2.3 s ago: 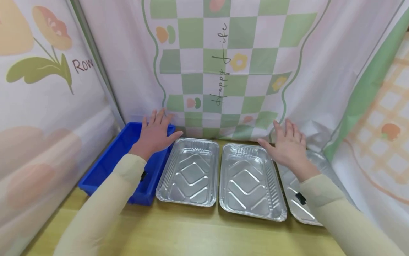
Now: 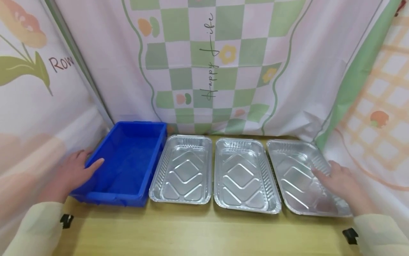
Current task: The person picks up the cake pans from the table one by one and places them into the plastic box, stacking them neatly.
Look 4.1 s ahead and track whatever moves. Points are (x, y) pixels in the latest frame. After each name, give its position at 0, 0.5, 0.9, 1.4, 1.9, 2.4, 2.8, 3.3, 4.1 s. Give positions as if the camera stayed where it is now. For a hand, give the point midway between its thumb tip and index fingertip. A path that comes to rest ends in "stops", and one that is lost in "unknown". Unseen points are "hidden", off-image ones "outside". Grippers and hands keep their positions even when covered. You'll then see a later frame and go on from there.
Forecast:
aluminum foil cake pan: (305, 178) (305, 178) (305, 178) (301, 174) (300, 173) (299, 168) (298, 164) (285, 154) (249, 143)
left hand: (106, 155) (98, 163) (94, 171) (92, 174) stops
right hand: (332, 164) (339, 171) (339, 177) (338, 182) (339, 184) (345, 181) (345, 176) (333, 165) (298, 154)

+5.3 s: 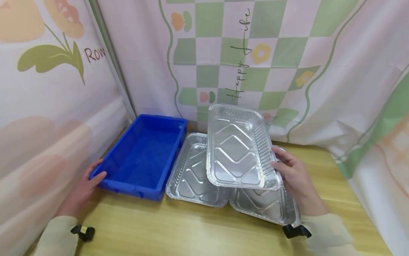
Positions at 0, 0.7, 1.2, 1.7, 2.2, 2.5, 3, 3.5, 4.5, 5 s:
aluminum foil cake pan: (241, 147) (194, 150) (174, 150) (159, 144) (152, 145) (150, 145) (147, 149) (145, 156) stops
right hand: (278, 155) (234, 152) (215, 153) (197, 147) (184, 149) (180, 149) (175, 151) (175, 156) (206, 152) (232, 147)

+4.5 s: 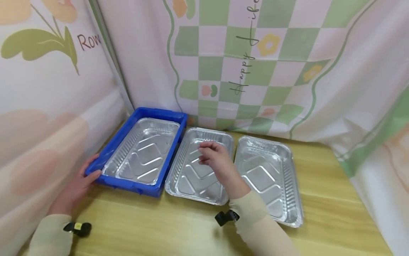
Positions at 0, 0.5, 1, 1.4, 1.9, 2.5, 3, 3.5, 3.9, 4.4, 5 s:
right hand: (208, 148) (235, 144) (261, 144) (282, 147) (307, 158) (318, 164) (338, 165) (333, 178) (314, 185) (309, 194) (304, 194)

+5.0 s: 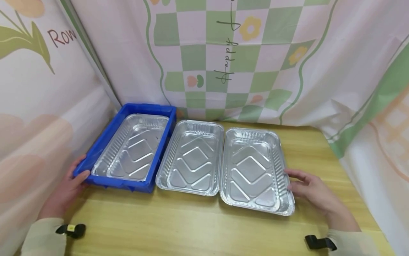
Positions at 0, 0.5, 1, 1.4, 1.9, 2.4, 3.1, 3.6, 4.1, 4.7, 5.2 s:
aluminum foil cake pan: (254, 170) (254, 170) (256, 167) (258, 165) (259, 163) (256, 158) (249, 151) (238, 146) (224, 141) (224, 141) (201, 142)
left hand: (96, 162) (96, 162) (96, 162) (96, 162) (96, 162) (96, 162) (97, 161) (97, 161) (97, 161) (124, 162) (124, 163)
right hand: (293, 180) (294, 178) (298, 175) (302, 173) (304, 171) (304, 168) (296, 161) (284, 156) (269, 150) (269, 150) (243, 149)

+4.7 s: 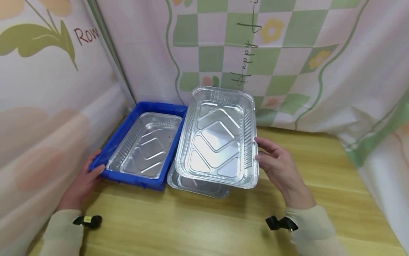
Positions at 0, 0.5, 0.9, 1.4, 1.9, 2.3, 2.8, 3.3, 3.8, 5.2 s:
aluminum foil cake pan: (219, 137) (197, 139) (174, 137) (153, 139) (147, 140) (147, 141) (150, 149) stops
right hand: (263, 149) (237, 147) (212, 142) (186, 141) (176, 142) (175, 145) (179, 152) (183, 158) (205, 151) (246, 151)

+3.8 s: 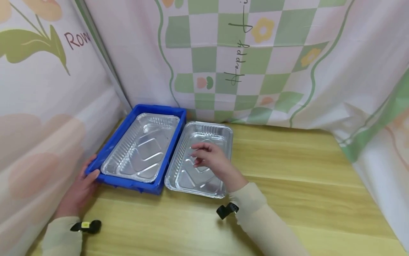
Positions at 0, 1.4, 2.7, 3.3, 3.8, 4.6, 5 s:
aluminum foil cake pan: (198, 160) (198, 160) (204, 157) (206, 154) (205, 148) (181, 141) (158, 141)
right hand: (201, 151) (242, 149) (239, 151) (242, 146) (243, 140) (223, 136) (202, 135)

